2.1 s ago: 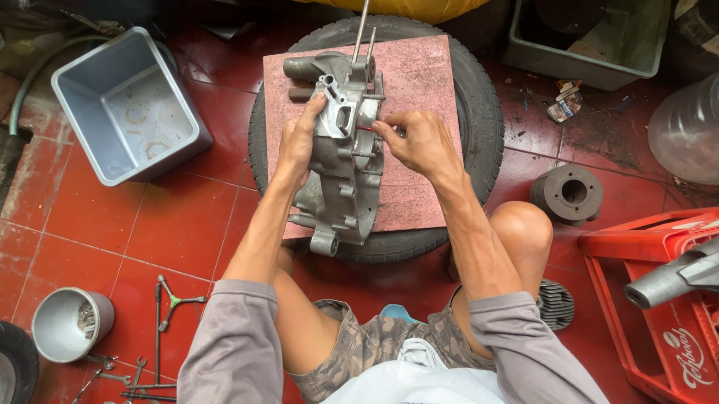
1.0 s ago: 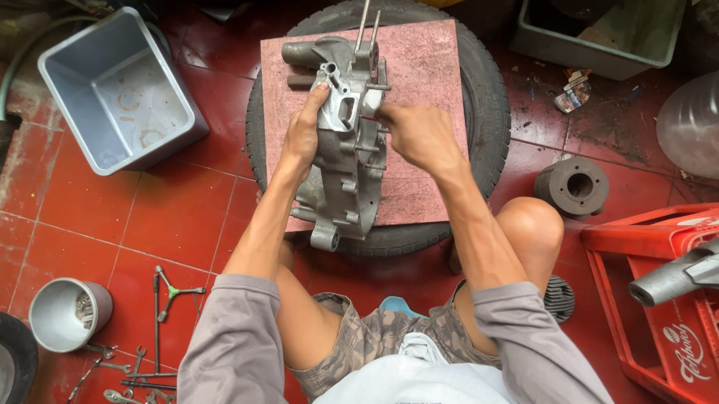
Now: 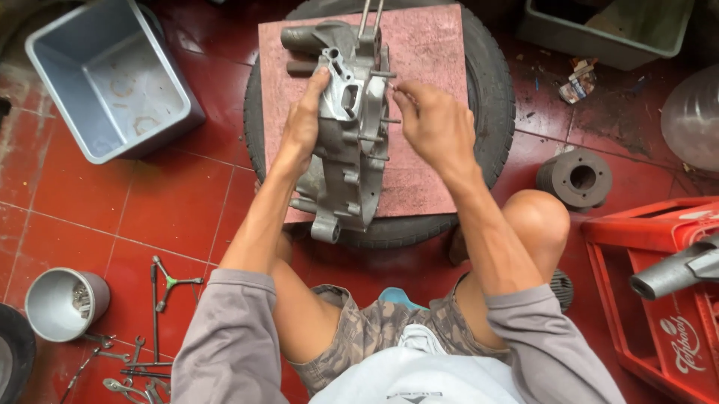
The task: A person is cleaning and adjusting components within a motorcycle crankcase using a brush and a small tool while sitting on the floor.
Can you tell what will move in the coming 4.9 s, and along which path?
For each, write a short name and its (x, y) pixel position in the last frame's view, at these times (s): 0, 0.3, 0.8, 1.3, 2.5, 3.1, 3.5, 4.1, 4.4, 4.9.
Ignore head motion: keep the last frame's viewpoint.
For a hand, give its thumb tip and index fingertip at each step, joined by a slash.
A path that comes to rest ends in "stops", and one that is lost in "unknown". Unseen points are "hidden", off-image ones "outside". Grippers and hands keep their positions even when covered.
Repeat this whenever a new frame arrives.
small red and silver pen-like tool: (395, 90) (385, 106) (383, 110) (381, 111) (377, 116) (370, 122) (368, 121) (370, 115) (386, 103) (416, 83)
left hand: (327, 78)/(323, 70) (329, 76)/(350, 82) (328, 75)/(328, 81) (322, 82)/(348, 85) (323, 66)/(329, 83) (316, 70)/(327, 85) (319, 67)/(327, 84) (316, 71)/(321, 73) (318, 71)/(344, 93) (318, 76)/(325, 74)
right hand: (400, 95)/(401, 86) (380, 128)/(370, 101) (375, 131)/(364, 111) (373, 129)/(365, 108) (373, 137)/(355, 123) (368, 145)/(357, 137) (368, 144)/(359, 139) (365, 133)/(355, 118) (393, 116)/(385, 103) (416, 104)/(402, 67)

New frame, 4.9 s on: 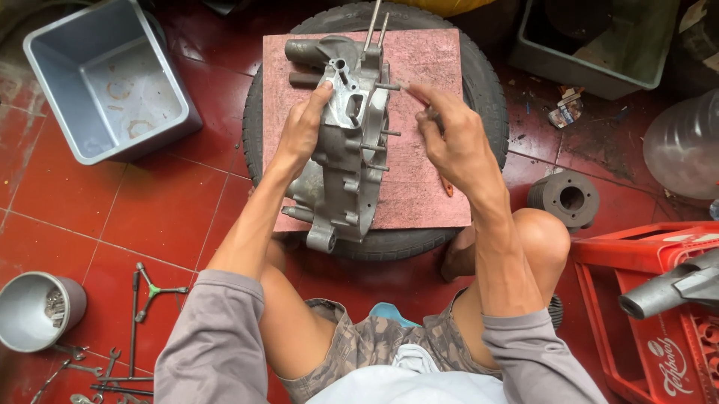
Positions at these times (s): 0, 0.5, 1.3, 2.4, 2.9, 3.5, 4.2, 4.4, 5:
grey metal crankcase half: (343, 141) (345, 144) (345, 143) (349, 138) (371, 138) (365, 140) stops
small red and silver pen-like tool: (422, 101) (432, 127) (462, 165) (444, 188) (402, 181) (462, 146) (452, 166) stops
left hand: (329, 89)/(332, 89) (340, 93)/(335, 84) (380, 219)/(322, 189) (370, 220)/(330, 188) (409, 214)/(362, 181) (390, 198)/(363, 187) (406, 180)/(405, 179) stops
right hand: (422, 120)/(410, 85) (413, 131)/(423, 106) (479, 156)/(503, 138) (447, 159)/(459, 152) (374, 182)/(387, 182) (475, 115)/(454, 120) (487, 139)/(463, 155) (480, 143)/(457, 160) (491, 144)/(477, 147)

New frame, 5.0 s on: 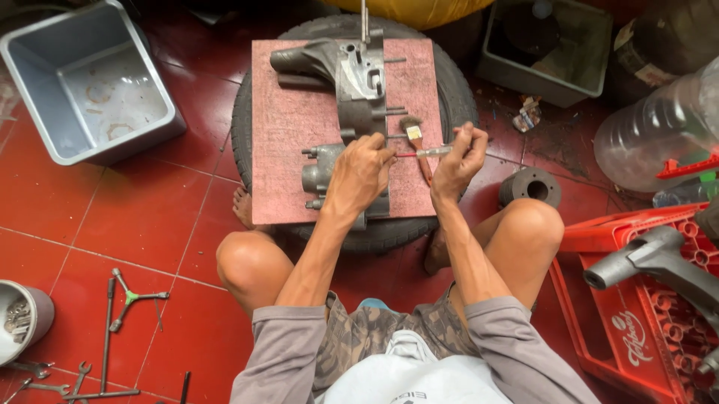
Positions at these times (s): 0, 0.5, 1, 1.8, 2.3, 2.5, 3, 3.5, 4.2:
left hand: (391, 158)/(392, 157) (395, 162)/(394, 161) (394, 161)/(393, 163) (395, 161)/(396, 161) (398, 165)/(396, 164) (399, 165)/(396, 166) (401, 161)/(399, 164) (403, 161)/(399, 163) (408, 164)/(406, 164)
right hand: (469, 127)/(456, 132) (465, 131)/(475, 127) (464, 130)/(473, 134) (460, 125)/(464, 124) (454, 125)/(453, 129) (460, 125)/(457, 129) (461, 124)/(458, 129) (473, 129)/(457, 118) (472, 128)/(453, 126)

